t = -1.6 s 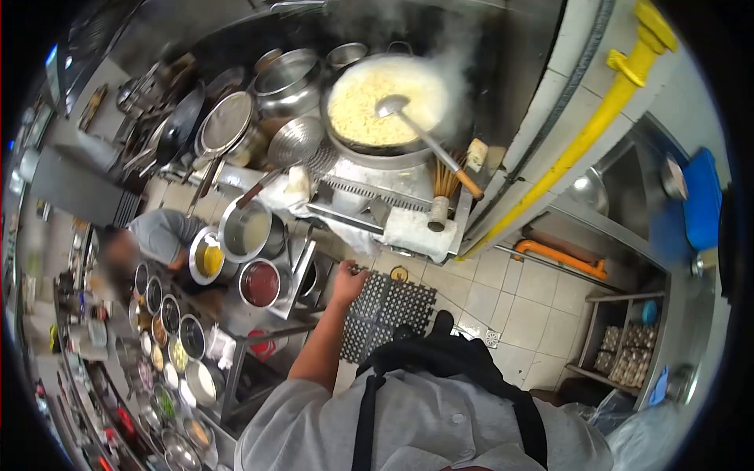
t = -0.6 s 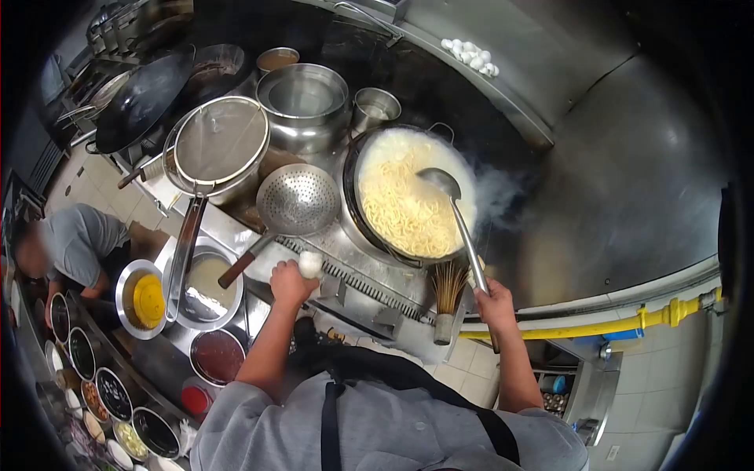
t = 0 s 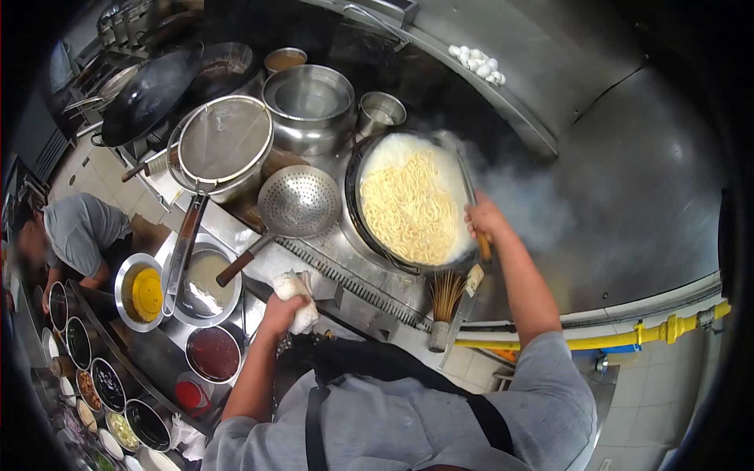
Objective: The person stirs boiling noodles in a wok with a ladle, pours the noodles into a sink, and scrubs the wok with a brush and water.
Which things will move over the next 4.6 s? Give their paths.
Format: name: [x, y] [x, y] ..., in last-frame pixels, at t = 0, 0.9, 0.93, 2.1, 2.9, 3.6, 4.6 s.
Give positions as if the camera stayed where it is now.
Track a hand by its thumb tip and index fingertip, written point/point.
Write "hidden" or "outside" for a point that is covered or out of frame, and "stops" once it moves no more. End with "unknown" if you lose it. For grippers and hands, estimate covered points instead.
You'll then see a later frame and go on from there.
long steel ladle with wooden grip: [468, 186] [483, 149] [483, 149] [481, 143] [484, 148] [481, 148] [495, 129]
white folded cloth: [297, 299] [373, 371] [372, 371] [285, 380] [390, 274] stops
left hand: [306, 299]/[304, 288] [370, 370]/[369, 365] [369, 370]/[368, 365] [293, 377]/[285, 370] [384, 254]/[396, 264] [399, 247]/[406, 255] [398, 263]/[397, 266]
right hand: [467, 206]/[470, 195] [510, 146]/[506, 148] [508, 147]/[505, 152] [506, 134]/[504, 148] [506, 138]/[506, 152] [505, 145]/[504, 159] [527, 107]/[526, 118]

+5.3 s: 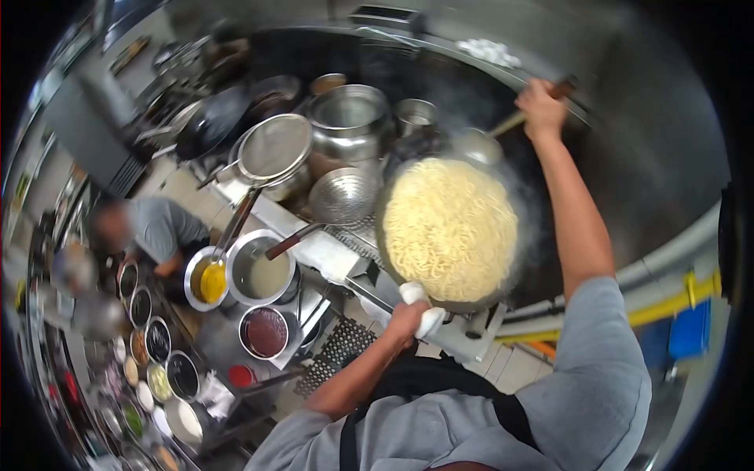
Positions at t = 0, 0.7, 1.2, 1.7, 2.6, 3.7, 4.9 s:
black wok: [451, 231] [425, 386] [456, 444] [531, 465] [639, 395] [663, 369] [669, 344]
long steel ladle with wooden grip: [509, 124] [564, 301] [584, 449] [628, 459] [694, 361] [688, 299] [689, 273]
white folded cloth: [422, 309] [364, 427] [375, 461] outside [590, 421] [643, 401] [654, 373]
batch of yellow noodles: [449, 230] [424, 378] [454, 434] [527, 457] [635, 389] [656, 351] [581, 297]
left hand: [429, 303]/[432, 307] [370, 426]/[377, 421] [378, 463]/[384, 460] outside [595, 418]/[591, 422] [647, 392]/[648, 397] [659, 362]/[661, 366]
right hand: [528, 82]/[529, 91] [632, 242]/[623, 268] [635, 437]/[618, 449] unknown

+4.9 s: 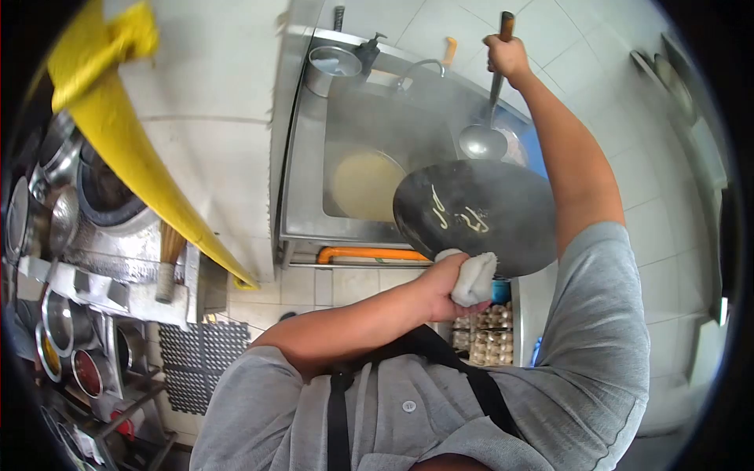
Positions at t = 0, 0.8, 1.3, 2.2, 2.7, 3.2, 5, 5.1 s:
black wok: [477, 218] [441, 142] [439, 129] [463, 87] [453, 87] [450, 95] [418, 389] [429, 328]
long steel ladle with wooden grip: [495, 94] [489, 165] [473, 146] [464, 190] [466, 172] [485, 147] [466, 292] [476, 277]
white folded cloth: [472, 277] [408, 160] [428, 69] [472, 13] [463, 5] [462, 11] [548, 360] [597, 174]
left hand: [474, 255]/[485, 261] [415, 146]/[415, 157] [442, 71]/[419, 56] [482, 18]/[466, 2] [480, 16]/outside [479, 19]/outside [576, 280]/[602, 244] [584, 158]/[595, 74]
right hand: [484, 39]/[488, 48] [497, 193]/[489, 182] [493, 205]/[490, 185] [490, 235]/[489, 215] [487, 222]/[487, 201] [498, 205]/[500, 182] [508, 320]/[506, 302] [517, 308]/[515, 290]

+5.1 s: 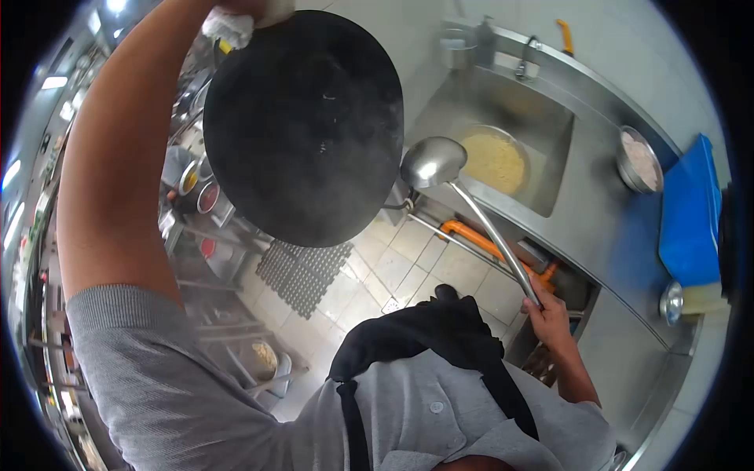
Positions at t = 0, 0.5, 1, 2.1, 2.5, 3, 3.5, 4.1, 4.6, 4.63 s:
black wok: [304, 130] [407, 50] [365, 87] [186, 143] [240, 89] [281, 96] [286, 81] stops
long steel ladle with wooden grip: [479, 214] [574, 194] [545, 183] [291, 194] [283, 146] [272, 110] [250, 94] [249, 69] [237, 64] [235, 63]
white folded cloth: [238, 21] outside [285, 2] [144, 117] [195, 71] [231, 116] [251, 106] [274, 196] [220, 179] [217, 178]
left hand: [260, 13]/[239, 8] outside outside [144, 116]/[139, 116] [195, 71]/[191, 71] [231, 117]/[232, 117] [248, 103]/[251, 109] [276, 188]/[280, 187] [218, 172]/[231, 172] [215, 171]/[228, 171]
right hand: [528, 301]/[535, 272] [587, 270]/[595, 247] [567, 264]/[577, 239] [344, 230]/[343, 213] [323, 189]/[326, 173] [284, 158]/[292, 153] [244, 140]/[250, 136] [236, 125]/[243, 117] [235, 94]/[241, 90] [234, 90]/[239, 87]

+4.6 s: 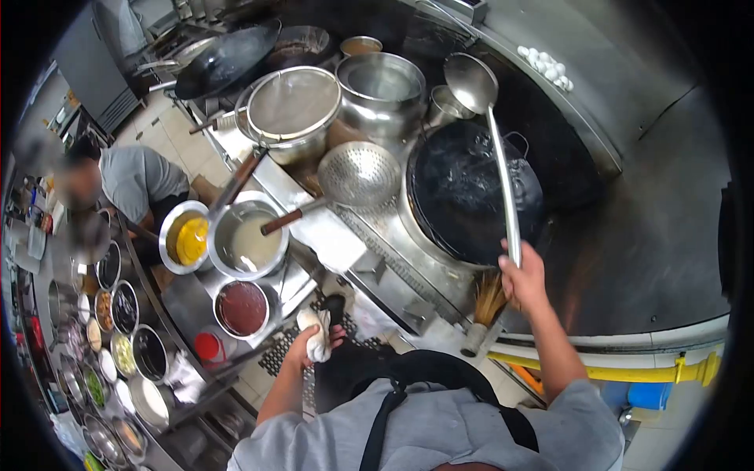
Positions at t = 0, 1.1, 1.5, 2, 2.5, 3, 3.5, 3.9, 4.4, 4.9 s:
long steel ladle with wooden grip: [501, 162] [490, 145] [511, 185] [402, 86] [435, 104] [498, 204] [357, 186] [342, 193] stops
white folded cloth: [316, 333] [303, 215] [302, 228] [300, 247] [301, 247] [298, 235] [284, 238] [276, 237] [396, 255] [442, 247]
bamboo wok brush: [484, 311] [484, 311] [484, 311] [484, 311] [484, 311] [484, 311] [484, 311] [484, 311] [508, 319] [483, 163]
left hand: [316, 323]/[334, 320] [311, 220]/[306, 206] [302, 237]/[287, 229] [304, 250]/[298, 238] [306, 256]/[296, 245] [307, 241]/[299, 225] [291, 243]/[284, 239] [287, 241]/[283, 227] [402, 244]/[415, 253] [452, 242]/[449, 251]
right hand: [504, 255]/[504, 245] [534, 180]/[507, 170] [517, 229]/[518, 229] [400, 98]/[404, 106] [461, 116]/[441, 112] [494, 273]/[495, 264] [328, 233]/[337, 239] [379, 290]/[385, 276] [491, 351]/[494, 347] [490, 182]/[498, 174]

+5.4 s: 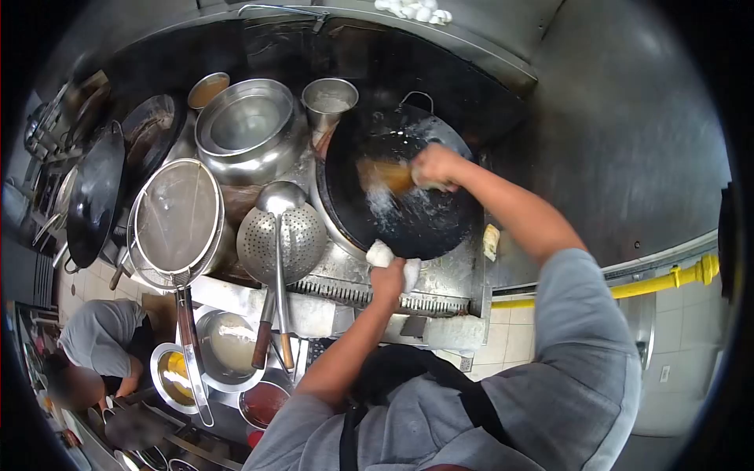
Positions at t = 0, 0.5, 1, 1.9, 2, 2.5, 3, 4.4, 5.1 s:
white folded cloth: [392, 263] [394, 265] [390, 265] [391, 265] [391, 266] [373, 263] [373, 262] [391, 262] [395, 263]
bamboo wok brush: [395, 175] [395, 154] [418, 149] [427, 145] [416, 169] [423, 171] [408, 140] [484, 186] [430, 153]
left hand: [402, 257]/[399, 259] [402, 261]/[400, 263] [398, 260]/[402, 264] [398, 257]/[405, 260] [399, 258]/[406, 263] [383, 254]/[382, 260] [382, 253]/[377, 259] [397, 256]/[396, 263] [401, 260]/[399, 265]
right hand: [427, 180]/[427, 180] [409, 182]/[404, 164] [427, 169]/[421, 159] [409, 182]/[404, 160] [395, 209]/[387, 178] [407, 201]/[394, 174] [391, 171]/[388, 154] [504, 203]/[498, 184] [452, 177]/[456, 162]

